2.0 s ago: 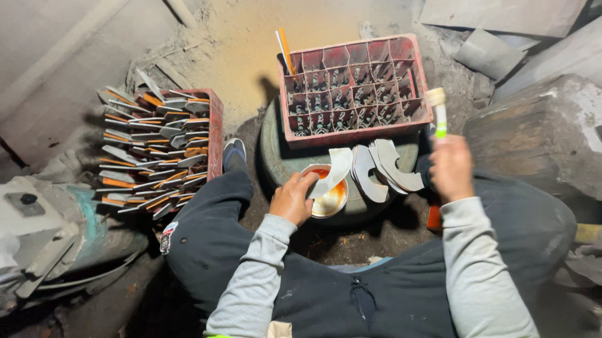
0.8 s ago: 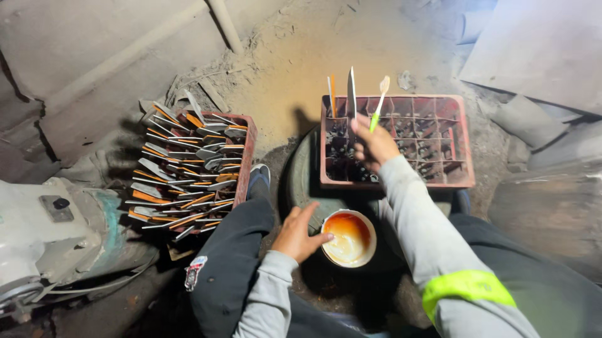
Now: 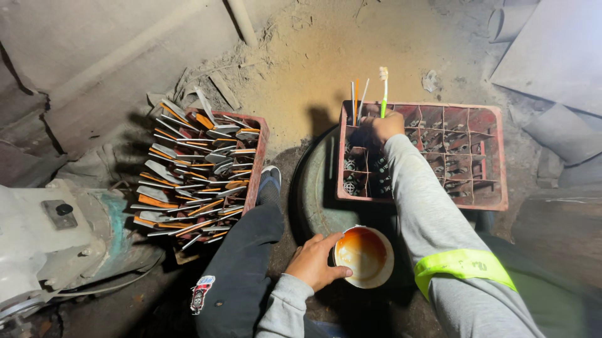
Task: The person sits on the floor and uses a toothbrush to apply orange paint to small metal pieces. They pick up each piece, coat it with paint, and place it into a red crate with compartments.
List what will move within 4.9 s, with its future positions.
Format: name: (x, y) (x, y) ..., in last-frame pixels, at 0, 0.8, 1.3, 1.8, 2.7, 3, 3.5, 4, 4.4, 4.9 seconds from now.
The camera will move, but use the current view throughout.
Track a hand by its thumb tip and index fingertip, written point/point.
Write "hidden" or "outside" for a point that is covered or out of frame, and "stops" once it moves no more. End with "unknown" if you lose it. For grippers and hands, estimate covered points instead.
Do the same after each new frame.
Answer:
green and white toothbrush: (385, 96) (411, 257) (411, 257) (473, 293) (389, 268) (394, 274) (407, 285) (428, 281) (437, 274) (440, 271)
curved gray metal piece: (363, 99) (384, 131) stops
curved gray metal piece: (434, 273) (434, 273) (438, 270) outside (341, 265) (339, 265) (378, 315) (393, 319) (399, 317) (406, 320)
left hand: (350, 274)/(340, 232) (345, 267)/(339, 245) (347, 273)/(340, 251) (406, 288)/(415, 297) (294, 240)/(327, 240) (303, 239)/(329, 242) (337, 276)/(361, 283) (344, 280)/(371, 284) (347, 280)/(370, 282) (350, 283)/(374, 284)
right hand: (364, 119)/(366, 107) (420, 287)/(427, 274) (418, 282)/(427, 269) outside/(460, 314) (404, 283)/(400, 267) (414, 286)/(414, 279) (425, 308)/(423, 299) (437, 306)/(437, 296) (447, 296)/(446, 286) (447, 293)/(445, 285)

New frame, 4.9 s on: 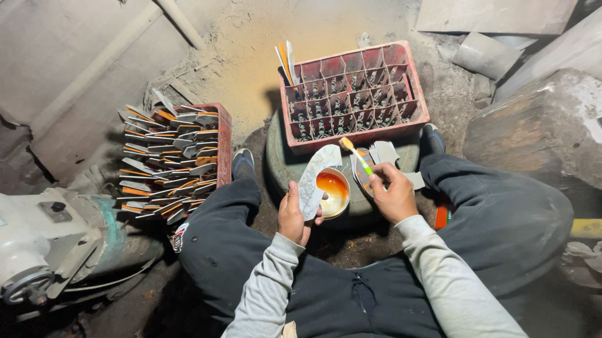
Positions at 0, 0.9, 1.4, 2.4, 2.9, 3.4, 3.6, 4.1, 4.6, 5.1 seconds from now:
green and white toothbrush: (361, 161) (338, 176) (353, 164) (361, 154) (352, 164) (325, 197) (342, 174) (356, 167) (349, 168) (348, 183)
right hand: (370, 175)/(369, 172) (354, 190)/(353, 183) (364, 182)/(366, 176) (371, 171)/(372, 165) (363, 182)/(362, 177) (350, 197)/(347, 191) (355, 189)/(354, 183) (369, 182)/(370, 177) (360, 183)/(360, 179) (332, 201)/(331, 206)

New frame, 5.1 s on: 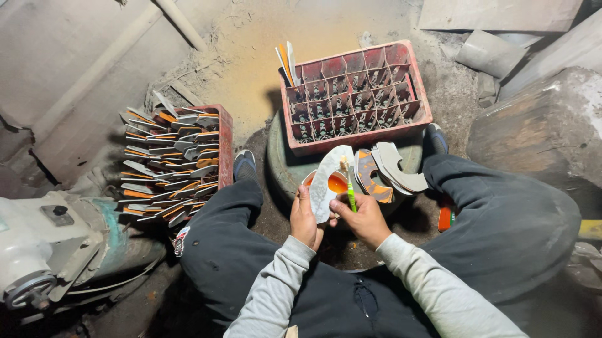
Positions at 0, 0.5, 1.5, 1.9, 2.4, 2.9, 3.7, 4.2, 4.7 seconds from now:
green and white toothbrush: (349, 185) (369, 197) (340, 198) (353, 178) (339, 187) (353, 171) (339, 181) (339, 178) (349, 175)
curved gray metal piece: (323, 177) (356, 221) (304, 178) (310, 182) (312, 183) (317, 184) (319, 184) (320, 180) (318, 176)
left hand: (301, 188)/(317, 178) (336, 224)/(350, 193) (292, 200)/(287, 181) (298, 207)/(294, 189) (302, 209)/(298, 189) (305, 209)/(301, 189) (310, 208)/(304, 187) stops
right hand: (332, 204)/(331, 209) (378, 224)/(380, 221) (360, 203)/(351, 195) (374, 193)/(374, 188) (364, 195)/(361, 184) (369, 184)/(367, 174) (362, 190)/(361, 180) (359, 190)/(357, 181) (370, 185)/(367, 176)

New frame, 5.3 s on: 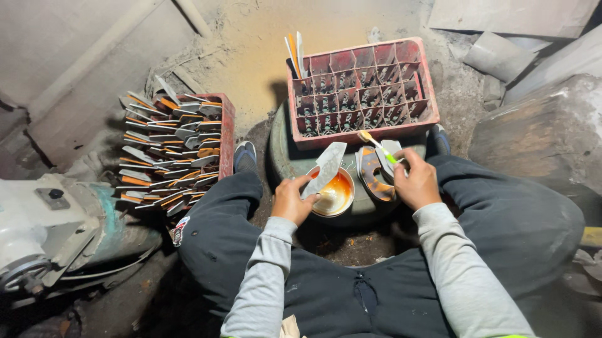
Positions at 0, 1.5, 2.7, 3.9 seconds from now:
green and white toothbrush: (380, 148) (337, 114) outside (360, 66)
curved gray metal piece: (325, 168) (327, 149) (312, 33) (307, 48)
left hand: (317, 197)/(309, 177) (330, 190)/(335, 173) (329, 169)/(321, 152) (311, 166)/(299, 153)
right hand: (393, 164)/(394, 158) (324, 145)/(325, 129) (314, 26)/(312, 19) (355, 91)/(367, 85)

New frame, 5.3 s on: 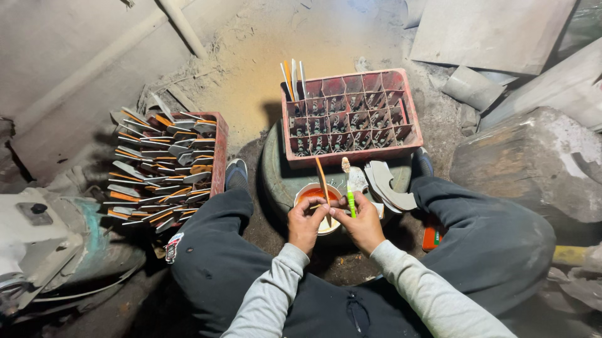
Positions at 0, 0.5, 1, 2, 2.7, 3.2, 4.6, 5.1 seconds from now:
green and white toothbrush: (349, 188) (328, 202) (338, 204) (342, 181) (347, 179) (345, 194) (339, 185) (342, 179)
curved orange and gray metal piece: (323, 186) (260, 180) (272, 182) (303, 182) (305, 183) (300, 179) (305, 181) (307, 186)
left hand: (326, 206)/(326, 203) (253, 186)/(253, 185) (254, 182)/(257, 182) (281, 190)/(285, 187) (285, 190)/(288, 185) (276, 186)/(280, 183) (284, 189)/(286, 184) (289, 189)/(291, 183)
right hand: (330, 210)/(339, 203) (342, 214)/(347, 207) (355, 212)/(356, 208) (356, 201)/(356, 192) (360, 196)/(359, 188) (367, 202)/(363, 194) (350, 206)/(350, 196) (357, 199)/(356, 191)

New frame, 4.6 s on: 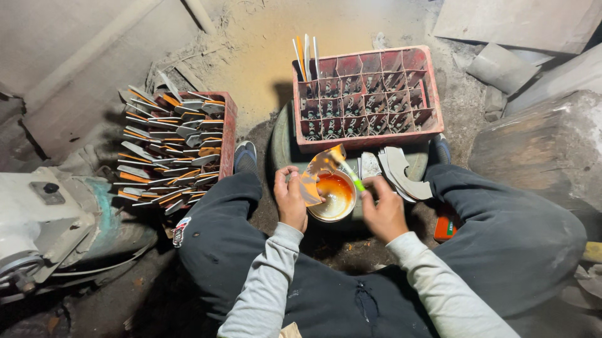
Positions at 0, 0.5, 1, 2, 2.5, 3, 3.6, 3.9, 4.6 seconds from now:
green and white toothbrush: (350, 173) (354, 167) (373, 151) (366, 173) (374, 180) (390, 192) (341, 193) (358, 190) (354, 186)
curved orange and gray metal piece: (315, 168) (318, 174) (315, 167) (320, 163) (344, 182) (371, 229) (319, 164) (320, 169) (328, 181)
left hand: (294, 175)/(296, 170) (299, 175)/(300, 170) (292, 173)/(296, 169) (295, 171)/(302, 164) (326, 190)/(295, 150) (337, 229)/(362, 207) (303, 197)/(305, 171) (303, 202)/(306, 178) (308, 209)/(314, 188)
right hand: (361, 194)/(361, 185) (369, 188)/(368, 179) (388, 173)/(387, 165) (362, 193)/(362, 185) (373, 202)/(365, 208) (392, 218)/(395, 225) (363, 205)/(358, 194) (378, 198)/(377, 194) (379, 197)/(371, 187)

